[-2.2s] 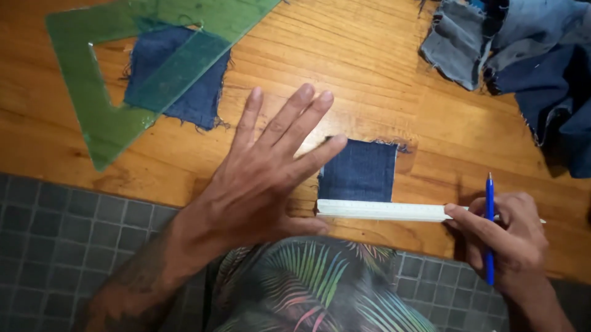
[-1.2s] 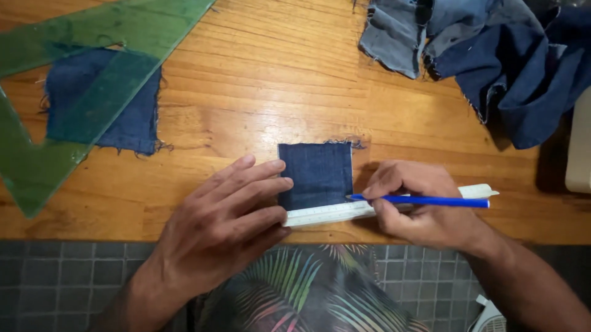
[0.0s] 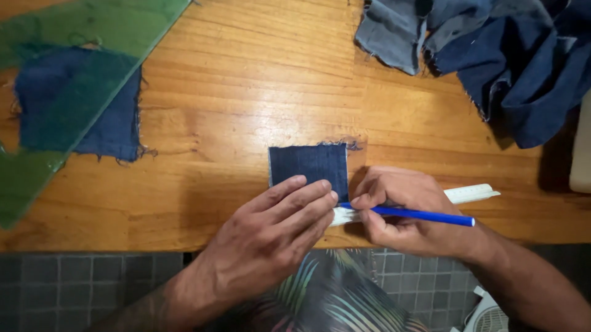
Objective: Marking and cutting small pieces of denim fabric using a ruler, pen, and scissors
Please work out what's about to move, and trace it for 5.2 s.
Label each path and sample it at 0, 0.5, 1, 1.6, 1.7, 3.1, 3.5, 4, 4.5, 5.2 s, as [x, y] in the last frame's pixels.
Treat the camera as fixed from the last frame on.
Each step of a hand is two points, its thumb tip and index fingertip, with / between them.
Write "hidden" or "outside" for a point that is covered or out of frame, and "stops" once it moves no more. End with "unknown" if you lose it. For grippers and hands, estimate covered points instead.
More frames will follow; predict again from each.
white triangular scale ruler: [388, 206] [387, 208] [442, 135] [450, 132] stops
blue pen: [406, 213] [442, 221] [504, 166] [370, 163] [359, 132] [390, 185] [396, 181] [396, 181] [412, 178] [355, 126]
green transparent set square: [51, 78] [51, 78] [63, 91] [64, 86] [58, 92] [263, 145] stops
dark blue denim square: [308, 180] [308, 180] [308, 180] [304, 176] [294, 156] [295, 146] stops
left hand: [319, 226]/[337, 214] [322, 235]/[339, 218] [18, 101]/outside [9, 87]/outside outside [307, 210]/[315, 155] [309, 213]/[319, 156] [305, 207]/[316, 155] [301, 218]/[316, 155] [297, 228]/[309, 159]
right hand: [358, 211]/[367, 214] [407, 216]/[388, 198] [468, 149]/[472, 159] [334, 196]/[326, 136] [330, 168]/[317, 103] [365, 191]/[366, 196] [368, 175]/[371, 185] [368, 176]/[375, 189] [390, 181]/[365, 151] [324, 120]/[328, 111]

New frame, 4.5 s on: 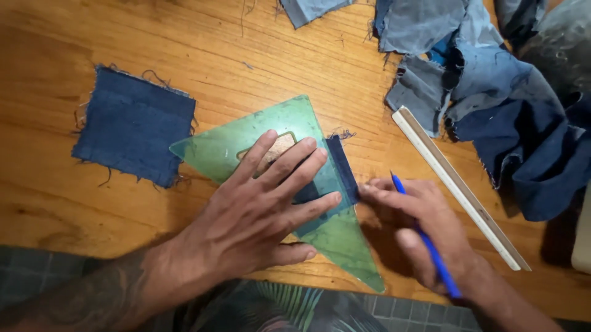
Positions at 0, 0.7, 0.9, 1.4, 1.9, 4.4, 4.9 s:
blue pen: [425, 235] [364, 180] [365, 198] [362, 179] [421, 303] [382, 220] [382, 220]
green transparent set square: [287, 178] [284, 180] [283, 178] [284, 179] [286, 179] outside outside
dark blue frayed denim square: [135, 125] [135, 125] [135, 125] [135, 125] [135, 125] [152, 124] [150, 129]
left hand: [313, 255]/[337, 198] [308, 263]/[330, 201] [310, 264]/[334, 196] [309, 266]/[335, 196] [307, 256]/[333, 194] [117, 103]/[95, 82] [129, 110]/[106, 93]
right hand: [405, 237]/[383, 203] [349, 168]/[354, 160] [357, 192]/[357, 188] [350, 167]/[354, 162] [381, 284]/[379, 262] unknown

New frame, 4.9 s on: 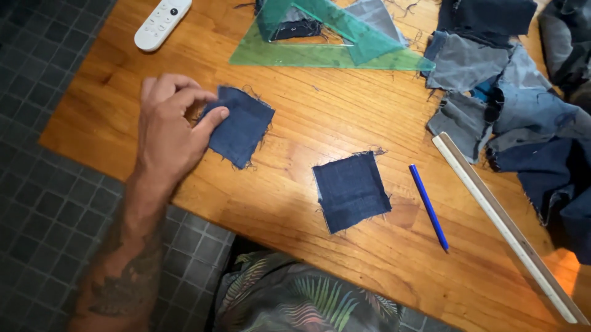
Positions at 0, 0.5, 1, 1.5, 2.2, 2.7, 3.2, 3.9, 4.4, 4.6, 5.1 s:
green transparent set square: [314, 35] [314, 35] [314, 35] [314, 35] [314, 35] [308, 44] [333, 13] outside stops
dark blue denim square: [352, 191] [352, 191] [346, 193] [320, 228] [235, 131] [200, 103] stops
light blue-grey denim square: [373, 30] [373, 30] [373, 30] [373, 30] [373, 30] [373, 30] [373, 30] [373, 30] [365, 45] [363, 58] [342, 140]
left hand: [227, 111]/[217, 97] [234, 118]/[211, 103] [317, 182]/[310, 178] [299, 209]/[287, 204] [225, 97]/[225, 84] [232, 130]/[235, 88] [288, 28]/[284, 11] [285, 25]/[285, 18] [297, 16]/[297, 1] [296, 5]/[292, 4] [329, 144]/[336, 105]

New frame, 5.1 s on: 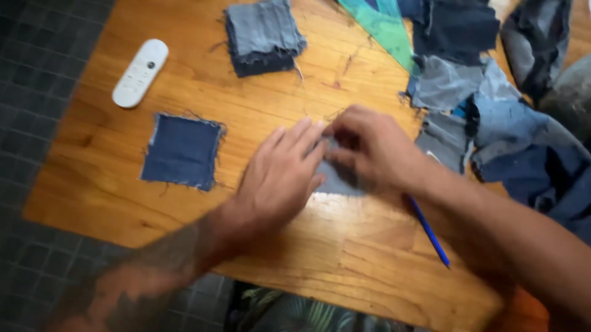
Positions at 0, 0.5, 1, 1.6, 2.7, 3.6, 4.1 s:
white triangular scale ruler: [438, 160] [438, 160] [438, 160] [501, 230] [422, 258] [417, 249] [421, 240]
blue pen: [428, 231] [428, 231] [428, 231] [428, 231] [429, 224] [423, 265] [425, 250]
light blue-grey denim square: [337, 168] [344, 241] [347, 247] [356, 253] stops
left hand: [323, 171]/[326, 133] [327, 267]/[311, 199] [350, 272]/[339, 216] outside/[387, 260] [333, 235]/[333, 225] [334, 243]/[334, 222] [335, 244]/[332, 215]
right hand: [327, 151]/[329, 134] [363, 269]/[372, 213] [357, 278]/[376, 213] [506, 236]/[511, 233] [433, 245]/[442, 236] [421, 273]/[415, 267] [423, 268]/[415, 257]

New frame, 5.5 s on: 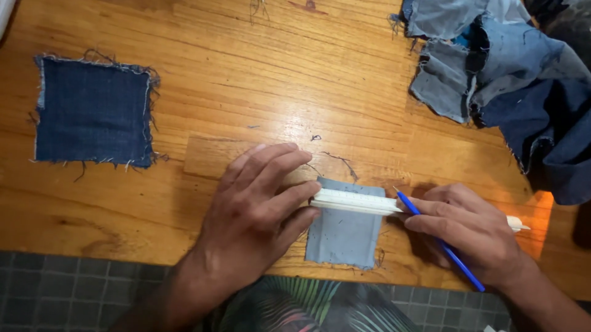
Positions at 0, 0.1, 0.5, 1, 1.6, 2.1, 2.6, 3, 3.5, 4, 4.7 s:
white triangular scale ruler: [418, 209] [418, 208] [422, 213] [413, 203] [417, 202] [427, 204] [426, 206] [445, 172] [459, 162] stops
blue pen: [440, 240] [438, 238] [398, 195] [390, 194] [459, 188] [455, 200] [483, 206] [482, 186] hidden hidden [449, 288]
light blue-grey denim square: [345, 223] [345, 223] [345, 223] [345, 223] [345, 223] [345, 223] [345, 223] [351, 225] [321, 204] [329, 204] [331, 215]
left hand: [319, 203]/[316, 191] [317, 197]/[317, 191] [318, 198]/[318, 190] [318, 196]/[319, 185] [320, 197]/[321, 187] [321, 199]/[325, 185] [322, 199]/[324, 186] [367, 264]/[353, 226] [372, 313]/[339, 233] [357, 313]/[353, 229] [303, 260]/[337, 237]
right hand: [420, 233]/[410, 220] [414, 233]/[409, 218] [350, 197]/[340, 196] [343, 191]/[343, 190] [400, 188]/[405, 188] [396, 199]/[400, 198] [423, 198]/[413, 186] [436, 182]/[445, 182] unknown

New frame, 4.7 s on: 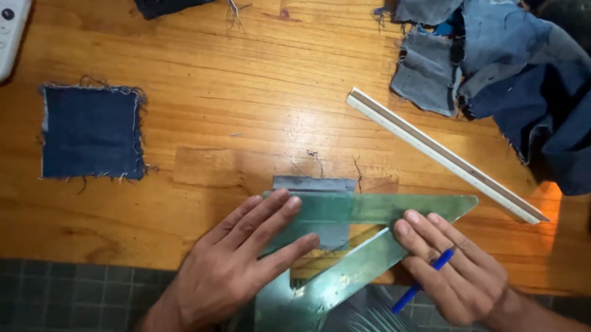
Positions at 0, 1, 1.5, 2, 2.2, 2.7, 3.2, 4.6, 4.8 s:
blue pen: [424, 280] [421, 260] [424, 264] [425, 265] [426, 266] [400, 201] [343, 181] hidden outside
green transparent set square: [331, 247] [332, 235] [329, 236] [328, 233] [330, 236] [331, 236] [324, 232] [490, 97] [477, 83]
light blue-grey denim square: [312, 212] [312, 212] [312, 212] [312, 212] [312, 212] [312, 212] [312, 212] [294, 194] [301, 208]
left hand: [281, 257]/[316, 234] [298, 259]/[288, 202] [293, 253]/[288, 203] [291, 239]/[290, 199] [332, 276]/[325, 210] [342, 284]/[323, 212] [335, 294]/[322, 210] [304, 257]/[294, 214] [324, 296]/[312, 220]
right hand: [408, 269]/[407, 258] [396, 250]/[399, 235] [393, 250]/[400, 245] [392, 252]/[402, 246] [392, 257]/[399, 244] [368, 204]/[368, 195] [328, 186]/[318, 179] [546, 183]/[559, 152] [534, 139]/[536, 123]

